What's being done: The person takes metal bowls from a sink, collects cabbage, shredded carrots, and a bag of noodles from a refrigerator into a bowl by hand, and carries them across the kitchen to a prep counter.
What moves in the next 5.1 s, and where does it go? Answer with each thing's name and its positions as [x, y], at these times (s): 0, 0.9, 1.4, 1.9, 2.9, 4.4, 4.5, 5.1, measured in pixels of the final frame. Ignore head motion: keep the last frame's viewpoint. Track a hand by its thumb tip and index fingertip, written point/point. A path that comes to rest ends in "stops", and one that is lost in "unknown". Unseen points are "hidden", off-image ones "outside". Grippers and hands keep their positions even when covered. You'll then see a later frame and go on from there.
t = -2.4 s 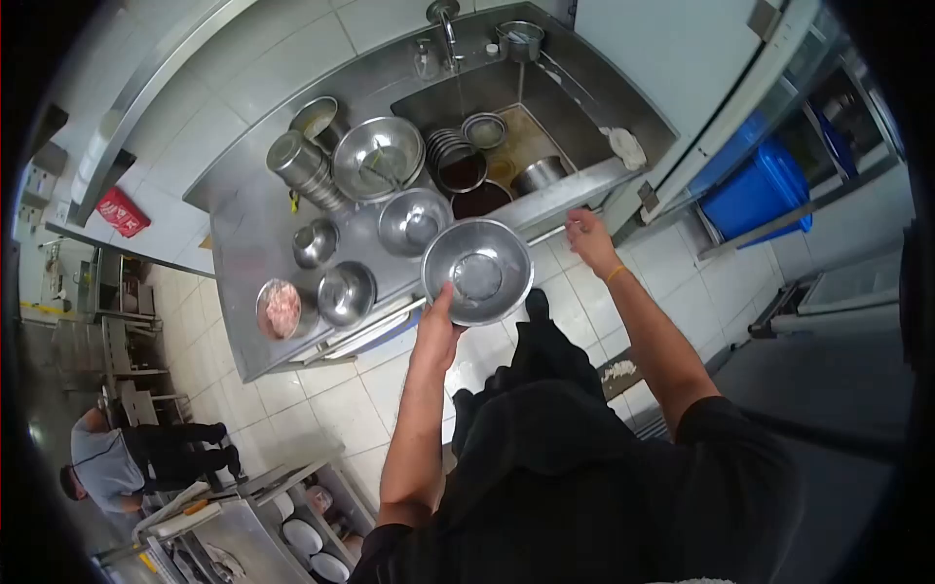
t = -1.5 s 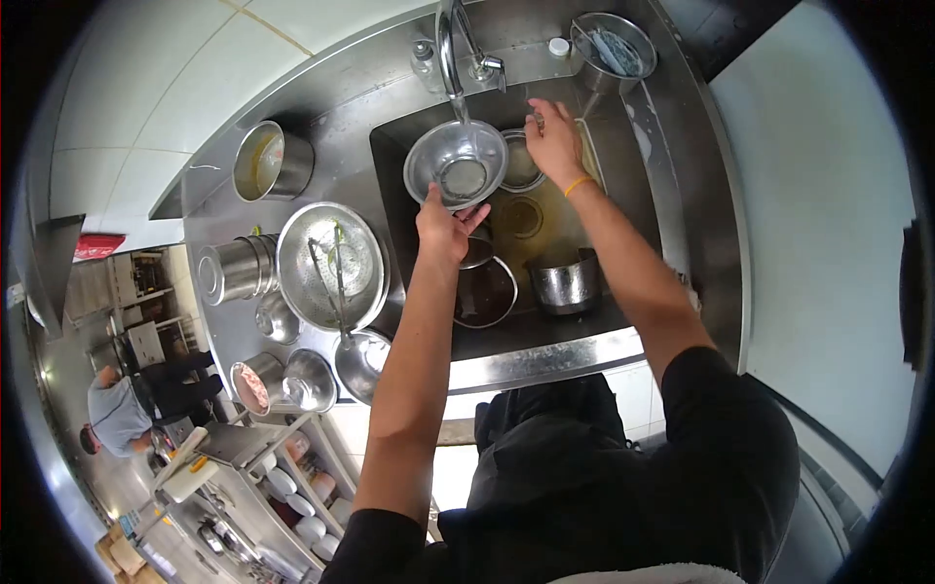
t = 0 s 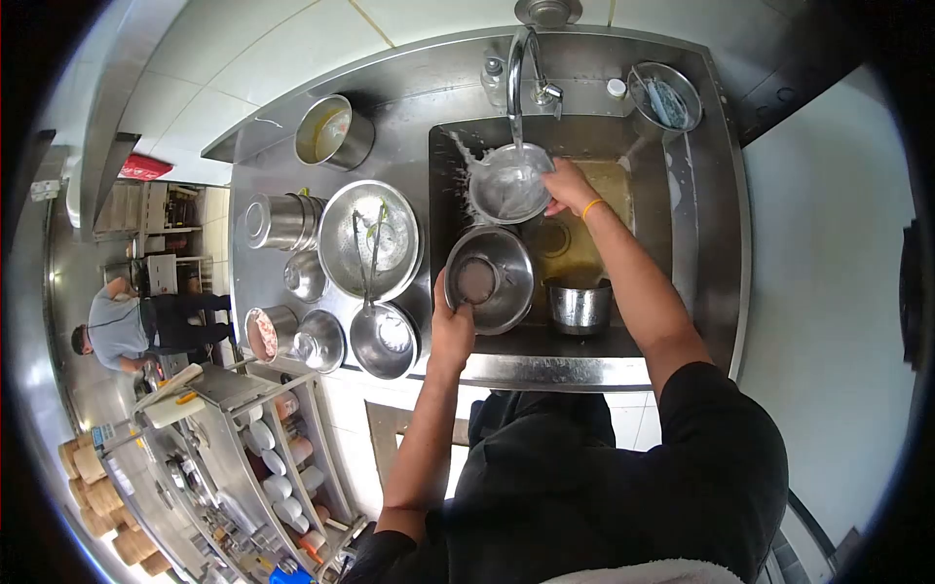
steel mixing bowl: [489, 279] [500, 253] [513, 292] [594, 452] [724, 569] hidden hidden hidden
steel mixing bowl: [511, 182] hidden hidden [597, 493] [655, 553] hidden hidden hidden
left hand: [465, 305]/[446, 270] [468, 260]/[480, 232] [475, 313]/[481, 311] [549, 462]/[566, 454] [724, 568]/[736, 580] unknown
right hand: [542, 177]/[546, 167] [553, 150]/[547, 136] [575, 181]/[582, 149] [622, 482]/[644, 459] [639, 553]/[642, 547] unknown

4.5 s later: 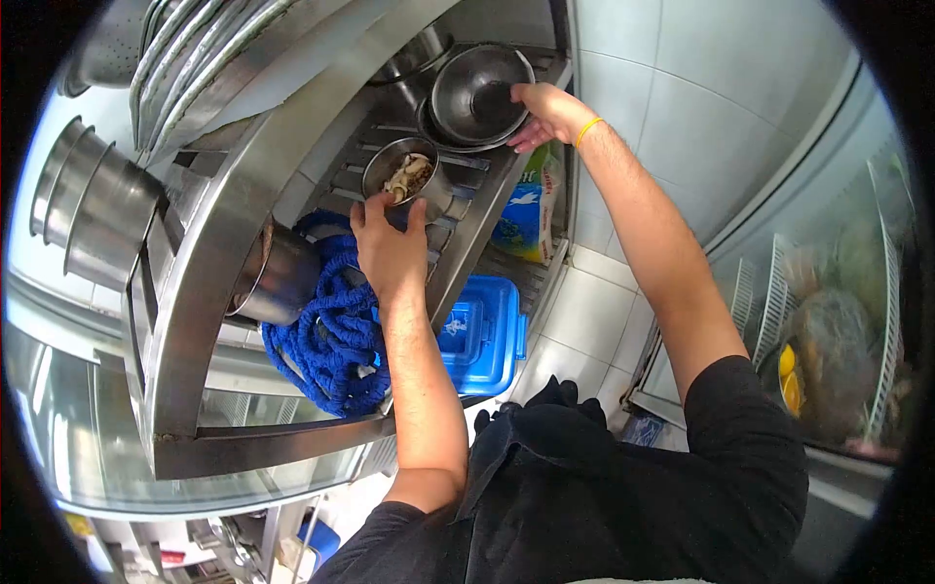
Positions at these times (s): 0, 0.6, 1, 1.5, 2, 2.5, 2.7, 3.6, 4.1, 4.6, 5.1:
steel mixing bowl: [482, 93] [449, 73] [501, 65] [478, 54] stops
steel cup of sliced mushrooms: [406, 180] [364, 186] [359, 174] [492, 268] [526, 371] [523, 429] [587, 442] [817, 108] [832, 132] [857, 120] hidden
glass refrigerator door: [811, 292] [811, 292] [811, 292] [811, 292] [811, 292] [817, 295] [804, 233] [663, 44] stops
left hand: [419, 205]/[386, 196] [376, 209]/[349, 201] [387, 200]/[361, 209] [498, 328]/[483, 317] [512, 412]/[488, 390] [507, 457]/[497, 429] [567, 458]/[563, 429] [822, 137]/[794, 106] [831, 150]/[818, 104] unknown
right hand: [511, 95]/[510, 106] [490, 61]/[482, 79] [521, 65]/[516, 81] [574, 86]/[575, 105] [805, 358]/[822, 364] [784, 355]/[794, 356] [637, 276]/[651, 276] unknown

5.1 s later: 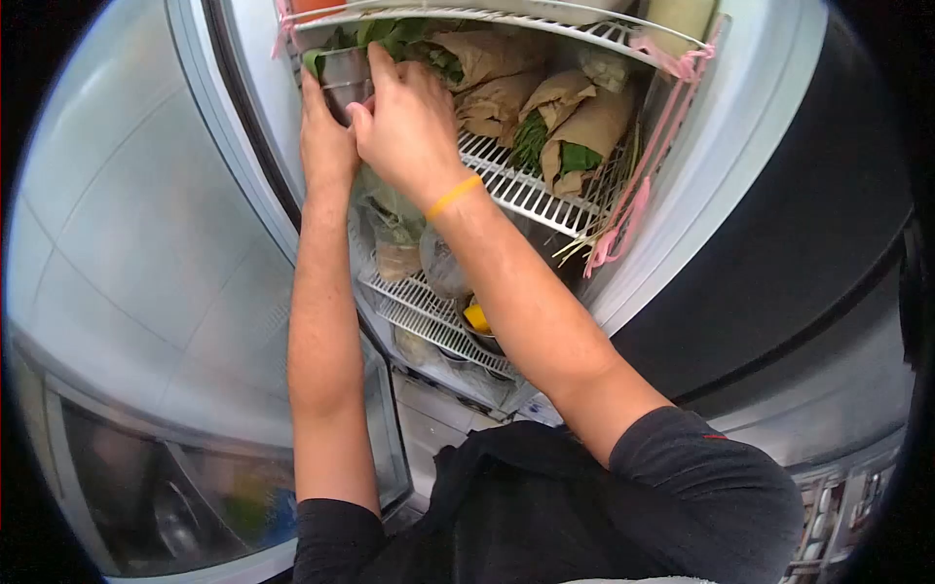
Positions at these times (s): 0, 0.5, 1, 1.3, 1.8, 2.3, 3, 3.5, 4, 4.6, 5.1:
steel mixing bowl: outside outside outside outside outside outside outside outside outside [397, 338] [374, 285]
steel cup of leafy greens: [348, 76] [344, 106] [342, 138] stops
plastic bag of chopped cabbage: [392, 204] [392, 204] [392, 204] [397, 168] [403, 167] [406, 179] [399, 181] [399, 181] [399, 181] [399, 181] [373, 180]
left hand: [370, 97]/[307, 65] [365, 165]/[283, 140] [380, 203]/[374, 194] [403, 172]/[391, 149] [396, 205]/[384, 198] [384, 191]/[367, 188] [421, 368]/[405, 349] [377, 383]/[367, 363] [373, 367]/[375, 354] [287, 323]/[358, 302] [339, 300]/[346, 289]
right hand: [359, 111]/[383, 56] [401, 337]/[382, 310] [412, 243]/[407, 224] [411, 176]/[413, 153] [423, 214]/[408, 199] [410, 162]/[422, 152] outside/[358, 576] outside outside [465, 367]/[449, 349] [380, 187]/[370, 168]

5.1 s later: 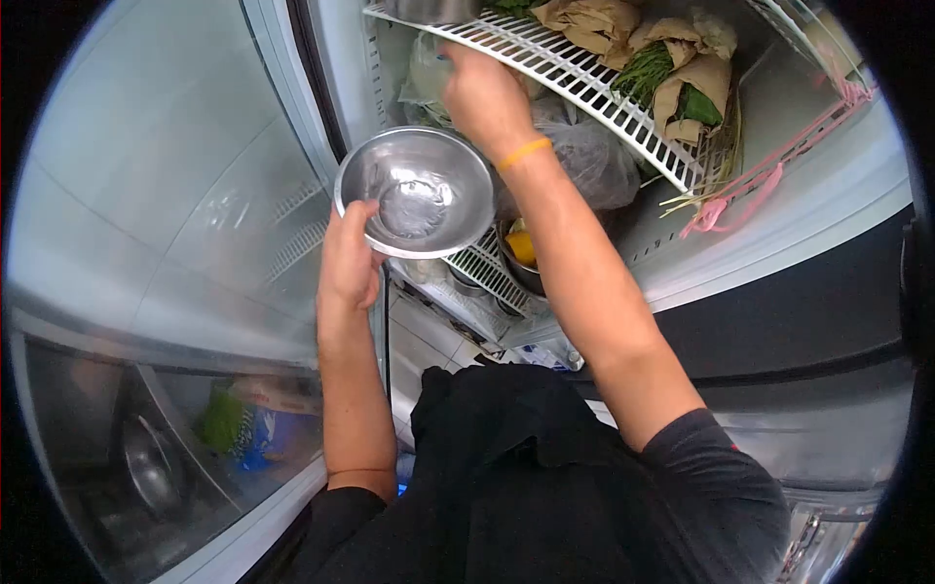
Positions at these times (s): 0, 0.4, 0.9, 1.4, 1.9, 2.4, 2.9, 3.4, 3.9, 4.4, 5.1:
steel mixing bowl: [415, 191] [410, 137] [393, 120] [424, 109] [430, 106] [416, 113] [404, 129] [417, 134] [424, 132] [422, 134] [425, 145]
plastic bag of chopped cabbage: [435, 73] [447, 52] [447, 51] [446, 51] [445, 51] [527, 84] [527, 84] [527, 84] [436, 56] [428, 59] [428, 59]
handful of chopped cabbage: hidden hidden hidden hidden hidden [433, 75] [396, 123] [424, 138] [433, 132] [432, 134] [430, 153]
handful of chopped cabbage: hidden hidden hidden hidden hidden hidden hidden hidden hidden [455, 74] [428, 114]
left hand: [367, 200]/[377, 188] [363, 145]/[360, 117] [350, 126]/[348, 95] [384, 110]/[368, 92] [389, 111]/[377, 91] [378, 93]/[372, 94] [372, 115]/[390, 115] [378, 138]/[401, 132] [379, 132]/[385, 127] [375, 130]/[386, 127] [372, 150]/[395, 138]
right hand: [453, 77]/[445, 53] [470, 61]/[471, 42] unknown

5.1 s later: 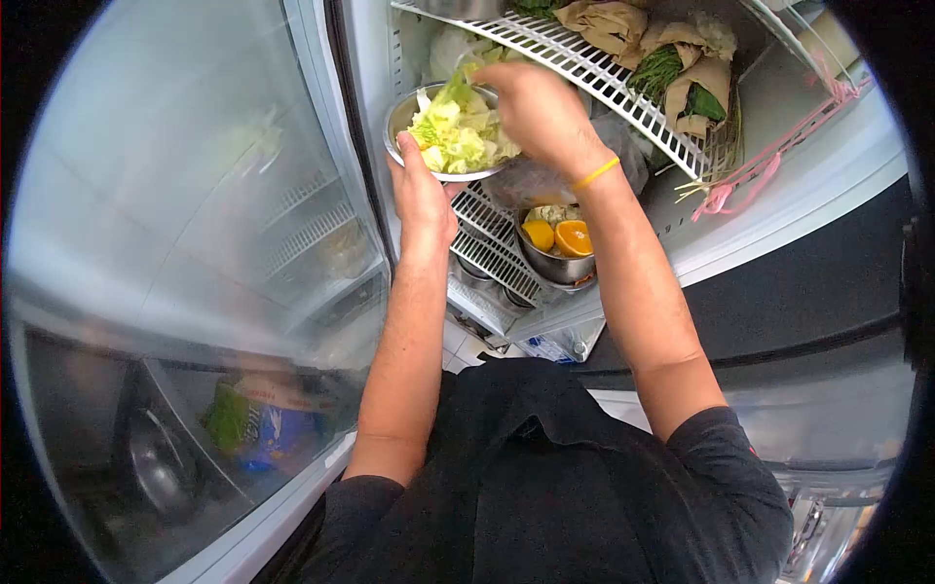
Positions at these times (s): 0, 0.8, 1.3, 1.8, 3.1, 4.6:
steel mixing bowl: [451, 133] [449, 137] [444, 136] [437, 140] [457, 270] [463, 279]
handful of chopped cabbage: [456, 140] [456, 143] [449, 142] [409, 153] [460, 274] [465, 281]
handful of chopped cabbage: [459, 102] [461, 117] [450, 113] [398, 125] [452, 253] [459, 261]
steel container with citrus halves: [557, 241] [557, 241] [557, 241] [557, 241] [557, 241] [554, 189]
left hand: [402, 135]/[421, 126] [402, 137]/[413, 128] [397, 139]/[420, 127] [379, 145]/[403, 131] [424, 229]/[442, 243] [432, 244]/[449, 253]
right hand: [500, 100]/[478, 82] [504, 53]/[515, 49] [488, 116]/[515, 93] [415, 146]/[414, 121] [563, 258]/[583, 223] [564, 189]/[590, 185]

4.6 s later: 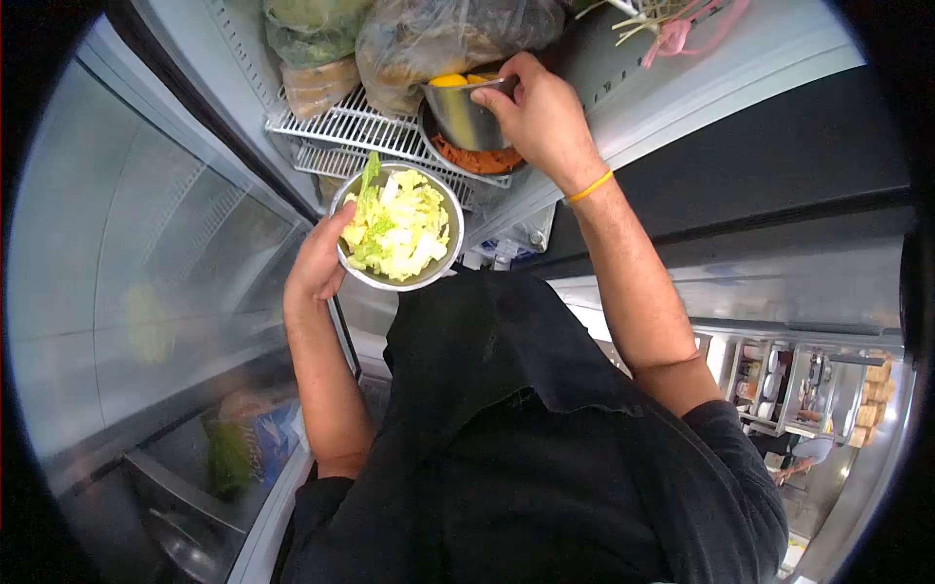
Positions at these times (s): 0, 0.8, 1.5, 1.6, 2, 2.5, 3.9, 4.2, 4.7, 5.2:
steel mixing bowl: [396, 226] [387, 225] [386, 223] [388, 223] [388, 224] [386, 234] hidden hidden hidden [539, 189]
handful of chopped cabbage: [384, 209] [382, 208] [382, 212] [383, 211] [382, 210] [373, 227] hidden hidden hidden hidden
steel container with citrus halves: [470, 105] [460, 128] [482, 127] [485, 109] [487, 110] [521, 96] [521, 131] [513, 128] [507, 118] [508, 115]
knotted translucent bag of brown food: [453, 38] [444, 34] [457, 60] stops
left hand: [349, 205]/[371, 203] [347, 207]/[379, 206] [349, 208]/[379, 203] [348, 207]/[380, 201] [349, 207]/[380, 203] [342, 227]/[364, 231] [518, 249]/[508, 251] [498, 251]/[501, 259] [441, 173]/[425, 157] [486, 142]/[459, 115]
right hand: [481, 97]/[510, 84] [475, 119]/[507, 112] [532, 167]/[554, 150] [527, 156]/[554, 138] [522, 173]/[553, 152] [554, 149]/[583, 130] [556, 192]/[576, 162] [558, 182]/[567, 162] [547, 184]/[564, 160] [546, 179]/[562, 159]

